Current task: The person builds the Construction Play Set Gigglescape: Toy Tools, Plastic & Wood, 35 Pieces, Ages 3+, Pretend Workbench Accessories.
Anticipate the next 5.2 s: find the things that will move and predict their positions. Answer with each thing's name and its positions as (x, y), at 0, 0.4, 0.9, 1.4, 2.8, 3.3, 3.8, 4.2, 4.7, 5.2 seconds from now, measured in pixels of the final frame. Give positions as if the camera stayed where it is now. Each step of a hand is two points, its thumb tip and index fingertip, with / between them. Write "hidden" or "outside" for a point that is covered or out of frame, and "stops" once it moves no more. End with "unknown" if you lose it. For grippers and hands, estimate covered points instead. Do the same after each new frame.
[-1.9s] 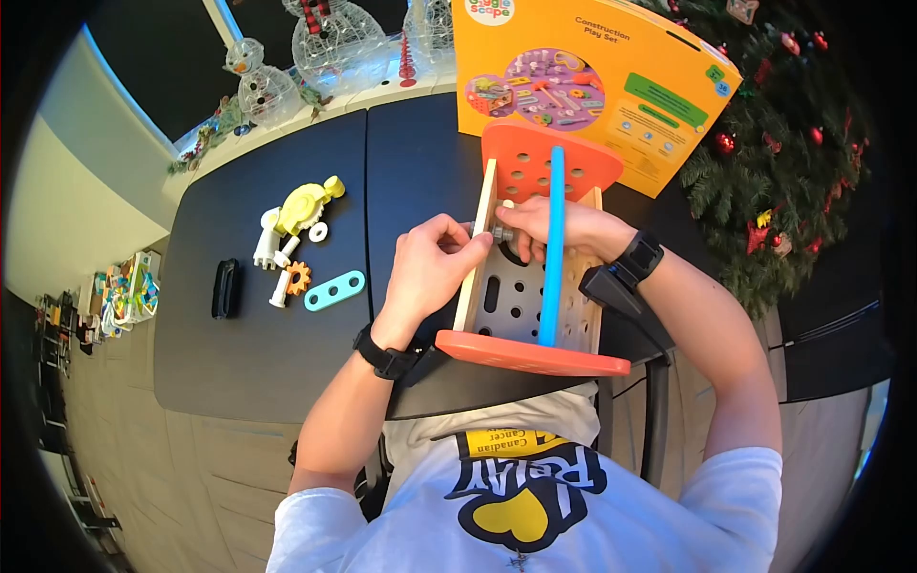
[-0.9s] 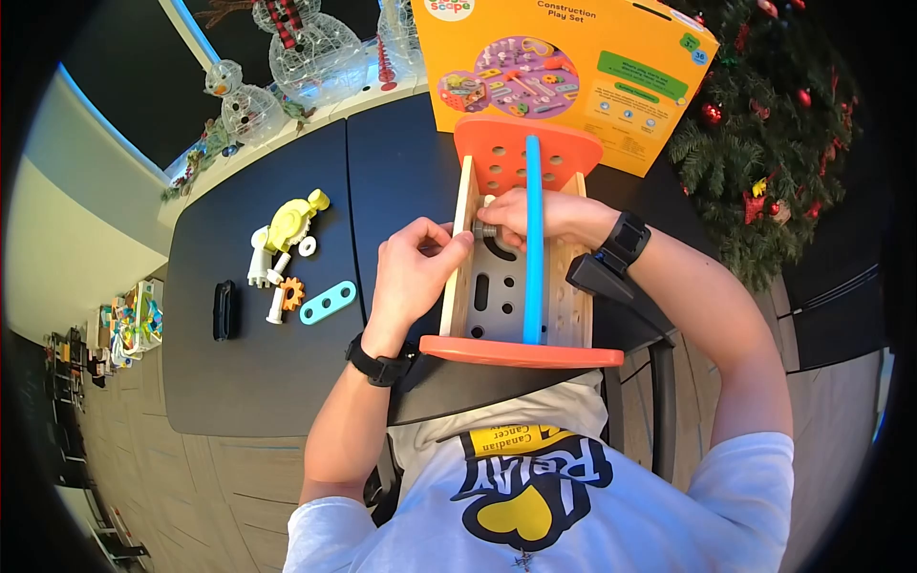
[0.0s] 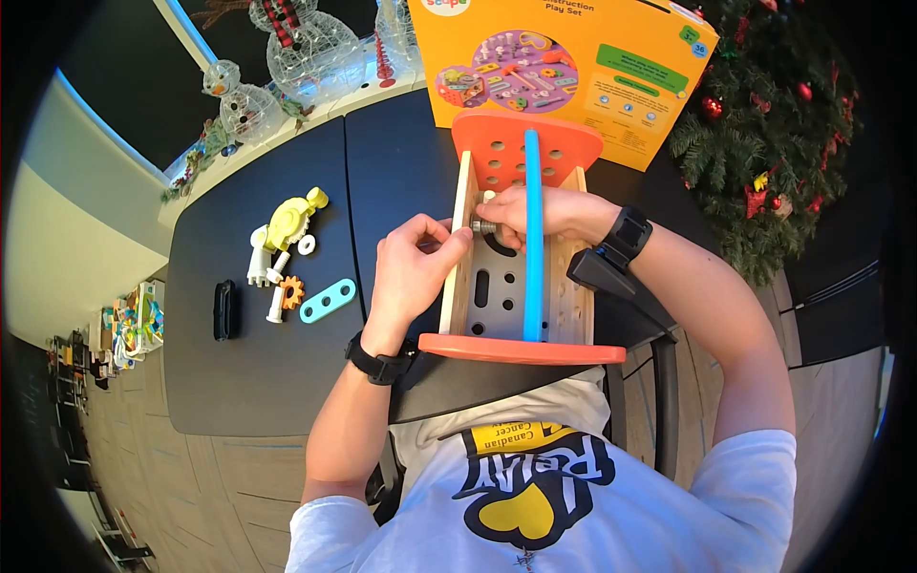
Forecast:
wooden toy workbench with red ends: (523, 255) (523, 255) (521, 254) (517, 253) (458, 229) (450, 172) (485, 191) stops
gray toy nut: (477, 226) (477, 226) (476, 224) (474, 228) (468, 167) hidden hidden hidden hidden hidden
gray toy bolt: (487, 228) (487, 227) (486, 228) (486, 228) (465, 148) (490, 155) (528, 222) stops
white toy bolt: (275, 305) (275, 305) (275, 305) (275, 305) (275, 305) (275, 305) (275, 305) (274, 307) (272, 309) (248, 297)
left hand: (467, 234)/(445, 249) (464, 232)/(447, 245) (464, 233)/(446, 247) (446, 283)/(438, 256) (292, 207)/(343, 206) (344, 234)/(314, 180) (390, 292)/(361, 220) (294, 295)/(277, 282) (274, 325)/(263, 313) (246, 313)/(236, 296)
right hand: (476, 218)/(493, 236) (475, 223)/(490, 235) (474, 226)/(484, 234) (559, 170)/(543, 155) (607, 115)/(546, 159) (574, 185)/(569, 132) (588, 229)/(591, 192) (598, 221)/(604, 198) (334, 341)/(335, 310) (295, 308)/(302, 280)

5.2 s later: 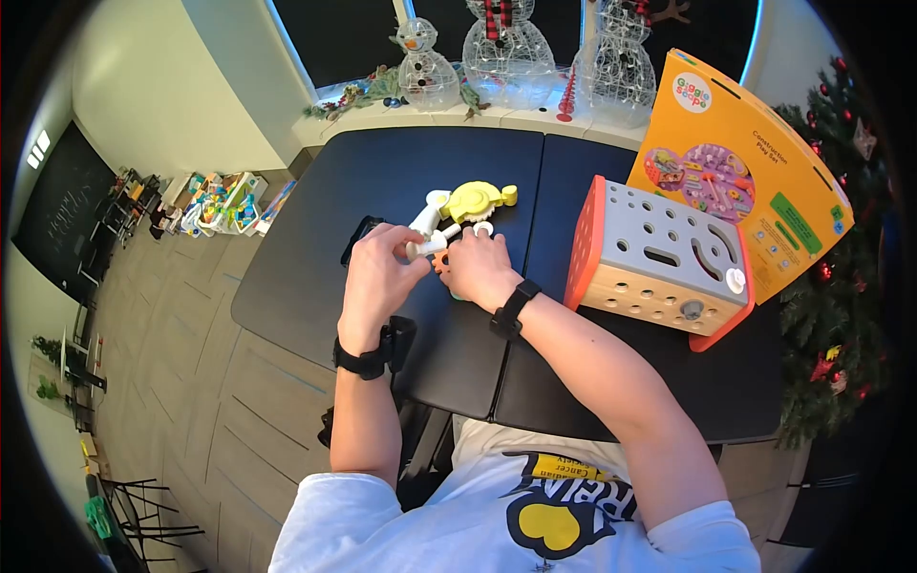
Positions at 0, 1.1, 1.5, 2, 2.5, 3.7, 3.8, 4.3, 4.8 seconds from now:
orange toy gear: (441, 262) (592, 283) (625, 295) (646, 336) (675, 339) (697, 318) (696, 318) (703, 315) (700, 355)
white toy bolt: (426, 246) (572, 295) (615, 312) (643, 322) (671, 325) (672, 318) (671, 318) (675, 313) (665, 352)
left hand: (416, 260)/(412, 239) (535, 319)/(529, 290) (580, 332)/(576, 308) (625, 355)/(618, 317) (629, 338)/(648, 292) (636, 324)/(671, 267) (636, 319)/(669, 266) (642, 315)/(670, 266) (623, 252)/(609, 209)
right hand: (445, 278)/(462, 257) (570, 309)/(588, 253) (595, 313)/(613, 262) (615, 351)/(634, 315) (652, 344)/(650, 314) (657, 320)/(666, 301) (656, 318)/(667, 302) (662, 318)/(671, 301) (728, 269)/(729, 239)

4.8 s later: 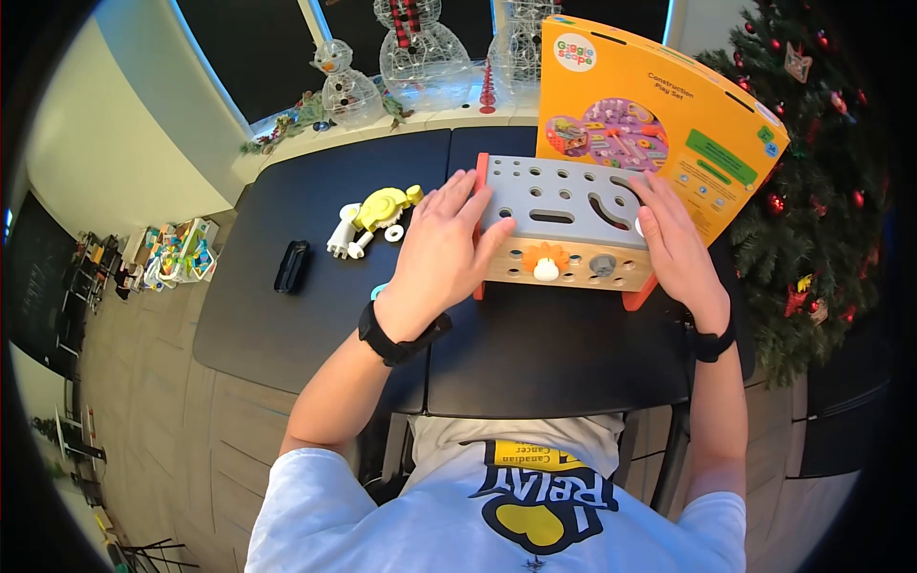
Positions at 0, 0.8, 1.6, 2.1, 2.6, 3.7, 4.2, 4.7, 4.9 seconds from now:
wooden toy workbench with red ends: (566, 226) (552, 246) (548, 253) (545, 257) (543, 258) (563, 268) (566, 266) (568, 267) (578, 264)
gray toy bolt: (602, 265) (602, 265) (602, 265) (602, 265) (602, 265) (602, 265) (602, 265) (630, 287) (635, 288)
orange toy gear: (545, 259) (545, 259) (545, 259) (545, 259) (545, 259) (545, 259) (545, 259) (585, 312) (593, 309)
white toy bolt: (545, 269) (545, 269) (545, 269) (545, 269) (545, 269) (545, 269) (545, 269) (594, 320) (600, 317)
yellow toy circular saw: (378, 211) (382, 207) (404, 115) (454, 161) (475, 189) (561, 207) (561, 207) (565, 206) (572, 204)
white toy bolt: (360, 245) (360, 245) (360, 245) (360, 245) (360, 245) (387, 209) (448, 264) (467, 259) (476, 255)
left hand: (505, 224)/(486, 186) (364, 227)/(359, 196) (401, 140)/(394, 102) (458, 176)/(461, 124) (482, 203)/(467, 145) (387, 220)/(378, 205) (455, 278)/(444, 255) (480, 334)/(501, 266) (489, 350)/(515, 276)
right hand: (637, 217)/(636, 187) (629, 232)/(617, 208) unknown

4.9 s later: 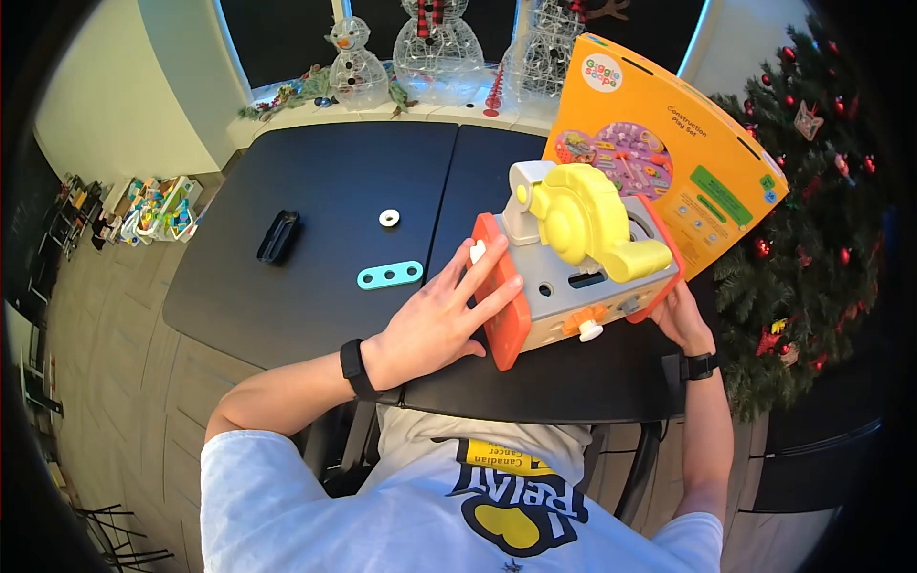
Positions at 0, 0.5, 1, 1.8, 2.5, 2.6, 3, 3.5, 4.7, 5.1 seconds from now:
gray toy bolt: (629, 305) (634, 243) (601, 212) (589, 215) stops
orange toy gear: (583, 321) (577, 249) (542, 210) stops
white toy bolt: (589, 329) (576, 249) (537, 198) stops
yellow toy circular saw: (579, 216) (499, 122) (491, 156) (489, 164) stops
white toy nut: (388, 218) (388, 218) (388, 218) (393, 219) (471, 206) (501, 236) (515, 271) (495, 271) (488, 266) (490, 264)
left hand: (476, 348)/(518, 278) (488, 338)/(469, 182) (470, 278)/(473, 198) (402, 213)/(394, 189) (462, 224)/(468, 193) (487, 256)/(494, 220) (497, 273)/(506, 240) (446, 256)/(443, 246) (451, 261)/(452, 258) (452, 262)/(453, 259)
right hand: (672, 265)/(640, 259) (702, 270)/(657, 252) (648, 298)/(643, 259) (669, 294)/(687, 260) (559, 286)/(556, 251) (547, 279)/(544, 243) (520, 281)/(516, 263) (503, 277)/(501, 266) (499, 268)/(494, 261) (497, 265)/(492, 258)

